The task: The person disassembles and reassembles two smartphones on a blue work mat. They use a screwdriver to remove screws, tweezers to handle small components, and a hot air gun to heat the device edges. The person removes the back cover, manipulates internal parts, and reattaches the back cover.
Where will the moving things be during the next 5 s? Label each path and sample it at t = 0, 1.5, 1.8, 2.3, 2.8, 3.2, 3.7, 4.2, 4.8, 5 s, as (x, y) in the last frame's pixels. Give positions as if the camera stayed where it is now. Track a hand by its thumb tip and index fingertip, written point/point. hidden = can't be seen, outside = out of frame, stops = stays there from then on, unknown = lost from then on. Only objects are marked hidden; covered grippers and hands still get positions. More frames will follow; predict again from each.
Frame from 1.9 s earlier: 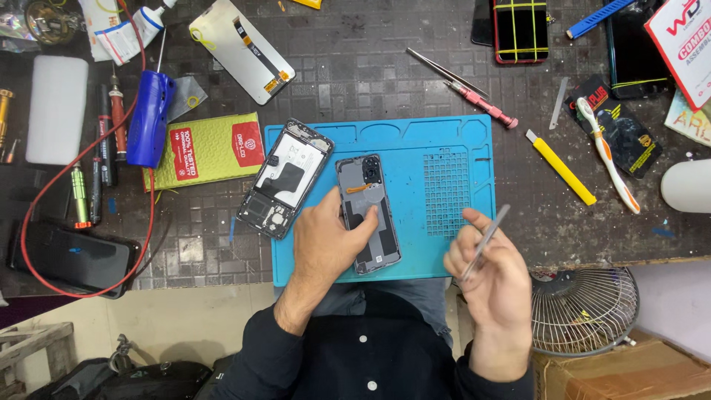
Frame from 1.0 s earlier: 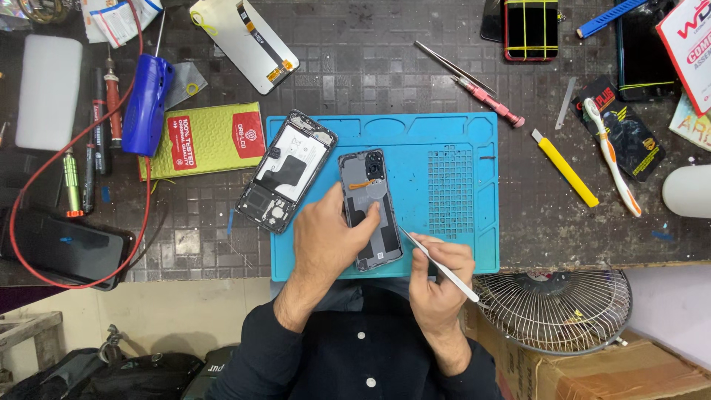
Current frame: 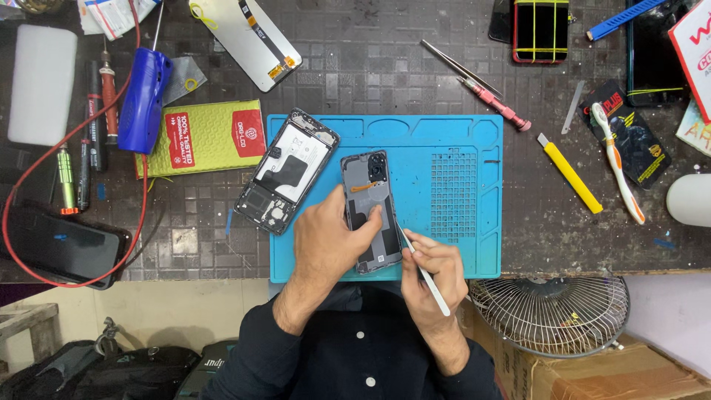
grey phone back cover: (371, 212) (376, 214) (376, 216) (402, 266) (403, 224) (390, 216) (385, 214) (388, 215) (413, 223) (415, 222)
silver tweezers: (423, 272) (577, 163) stops
silver tweezers: (461, 68) hidden (509, 131) (447, 200) (421, 207) (389, 198) (385, 201) (386, 199) (520, 260) (524, 261)
left hand: (380, 209)/(364, 198) (384, 209)/(368, 195) (382, 210)/(371, 194) (405, 248)/(373, 223) (384, 243)/(360, 252) (378, 221)/(351, 188) (375, 220)/(352, 190) (376, 219)/(354, 190) (405, 236)/(420, 185) (404, 240)/(424, 189)
right hand: (404, 248)/(418, 255) (478, 33)/(496, 27) (512, 133)/(522, 123) (451, 214)/(463, 186) (420, 214)/(427, 203) (392, 205)/(391, 193) (390, 205)/(391, 200) (387, 205)/(389, 198) (527, 249)/(526, 247) (535, 256)/(534, 257)

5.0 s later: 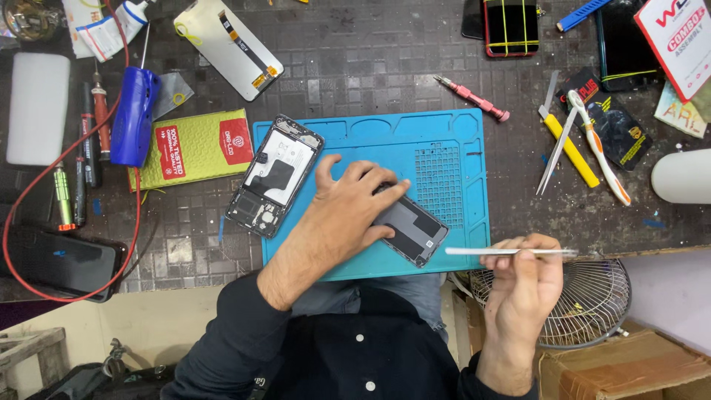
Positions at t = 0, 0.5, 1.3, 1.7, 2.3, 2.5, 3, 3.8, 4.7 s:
grey phone back cover: (400, 218) (355, 185) (400, 220) stops
silver tweezers: (513, 252) (483, 228) (476, 275) (424, 279) (420, 275) (425, 251) (403, 234) (389, 225) (441, 238)
left hand: (393, 237)/(409, 185) (362, 188)/(348, 172) (399, 273)/(395, 234) (394, 270)/(397, 259) (383, 269)/(381, 250) (370, 219)/(350, 180) (378, 240)/(353, 209) (377, 235)/(357, 207) (382, 241)/(358, 210)
right hand: (522, 246)/(522, 247) (492, 244)/(501, 244) (442, 279)/(450, 267) (408, 288)/(416, 271) (396, 271)/(396, 255) (405, 242)/(413, 235) (389, 230)/(397, 225) (381, 222)/(388, 221) (428, 226)/(435, 220)

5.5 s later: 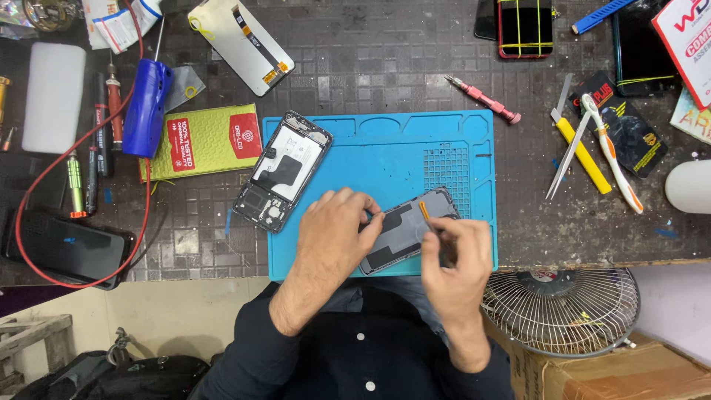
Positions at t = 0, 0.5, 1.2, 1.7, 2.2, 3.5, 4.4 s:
silver tweezers: (440, 237) (482, 217) (438, 211) (434, 210) (434, 217) (438, 217) (434, 204)
left hand: (381, 218)/(372, 215) (380, 216)/(372, 213) (405, 215)/(403, 197) (407, 215)/(404, 202) (406, 214)/(404, 202) (407, 209)/(405, 198) (407, 208)/(405, 197)
right hand: (427, 231)/(434, 221) (471, 208)/(469, 199) (429, 213)/(438, 209) (428, 212)/(436, 207) (424, 211)/(433, 208) (434, 221)/(440, 200) (444, 216)/(449, 204)

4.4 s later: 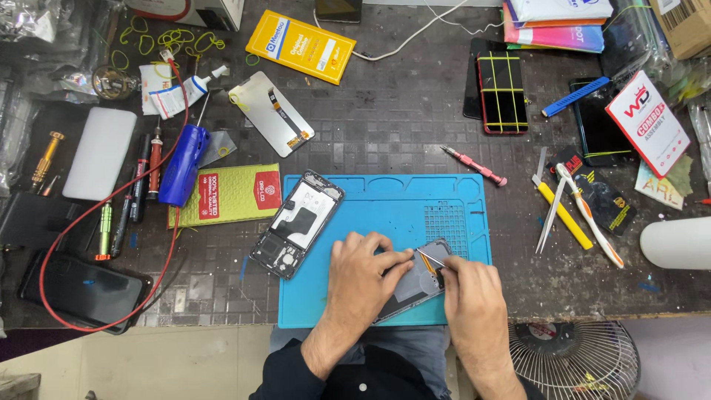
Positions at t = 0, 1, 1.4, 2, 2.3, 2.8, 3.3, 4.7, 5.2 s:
silver tweezers: (435, 261) (438, 260) (442, 258) (436, 262) (434, 259) (442, 248) (448, 249) (481, 251) (503, 252)
left hand: (410, 265)/(409, 254) (409, 262)/(407, 250) (409, 263)/(406, 249) (409, 262)/(407, 249) (411, 262)/(406, 246) (415, 249)/(412, 244) (406, 243)/(405, 243) (195, 227)/(232, 205) (417, 280)/(392, 228)
right hand: (445, 272)/(449, 261) (451, 274)/(452, 261) (451, 271)/(454, 261) (443, 275)/(445, 263) (437, 272)/(442, 263) (450, 264)/(454, 255) (457, 265)/(458, 256) (473, 268)/(480, 253) (499, 272)/(490, 265)

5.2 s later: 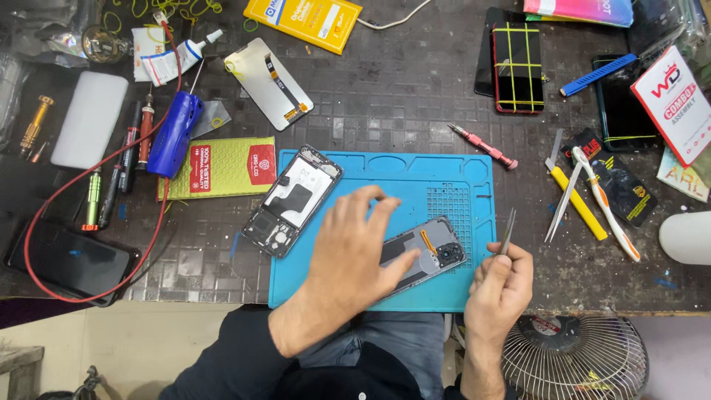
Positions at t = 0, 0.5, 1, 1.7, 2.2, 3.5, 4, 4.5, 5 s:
grey phone back cover: (411, 257) (414, 249) (425, 237) (426, 239) (422, 243) (412, 254) (417, 257) (408, 267) (409, 264)
silver tweezers: (507, 237) (502, 240) (494, 237) (498, 234) (495, 237) (482, 240) (491, 237) (478, 239) (479, 239)
left hand: (415, 258)/(393, 202) (422, 271)/(407, 230) (423, 219)/(432, 224) (419, 215)/(418, 209) (413, 220)/(409, 215) (392, 174)/(383, 186) (408, 229)/(403, 224) (395, 243)/(392, 237) (400, 238)/(394, 233)
right hand: (501, 257)/(492, 250) (488, 253)/(488, 246) (477, 251)/(487, 239) (485, 248)/(481, 251) (483, 250)/(480, 253) (478, 254)/(470, 265) (484, 255)/(475, 266) (475, 256)/(468, 265) (477, 257)/(470, 264)

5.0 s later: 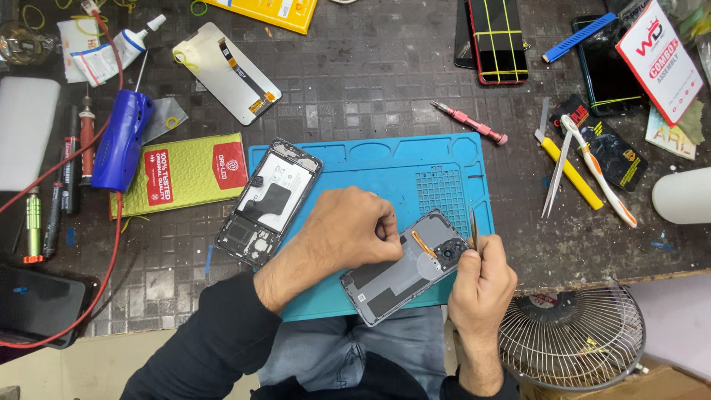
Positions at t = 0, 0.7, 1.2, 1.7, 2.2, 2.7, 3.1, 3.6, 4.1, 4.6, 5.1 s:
grey phone back cover: (403, 267) (401, 259) (399, 266) (402, 267) (411, 261) (405, 237) (401, 193) (408, 212) (380, 262) (357, 236) (355, 247)
silver tweezers: (474, 230) (468, 235) (465, 235) (472, 236) (487, 230) (504, 222) (492, 223) (463, 237) (452, 238) (473, 218) (486, 222)
left hand: (390, 241)/(384, 236) (391, 234)/(383, 229) (392, 218)/(383, 216) (397, 209)/(384, 214) (400, 241)/(392, 233) (392, 226)/(390, 222) (378, 196)/(373, 193) (395, 234)/(409, 226) (380, 221)/(396, 233) (367, 228)/(372, 206) (374, 228)/(390, 207)
right hand: (475, 249)/(467, 258) (470, 251)/(463, 258) (470, 253)/(465, 265) (473, 253)/(468, 265) (483, 250)/(475, 261) (498, 240)/(488, 240) (486, 241)/(486, 235) (443, 235)/(440, 228) (434, 250)/(430, 232) (479, 237)/(459, 231) (449, 276)/(492, 212)

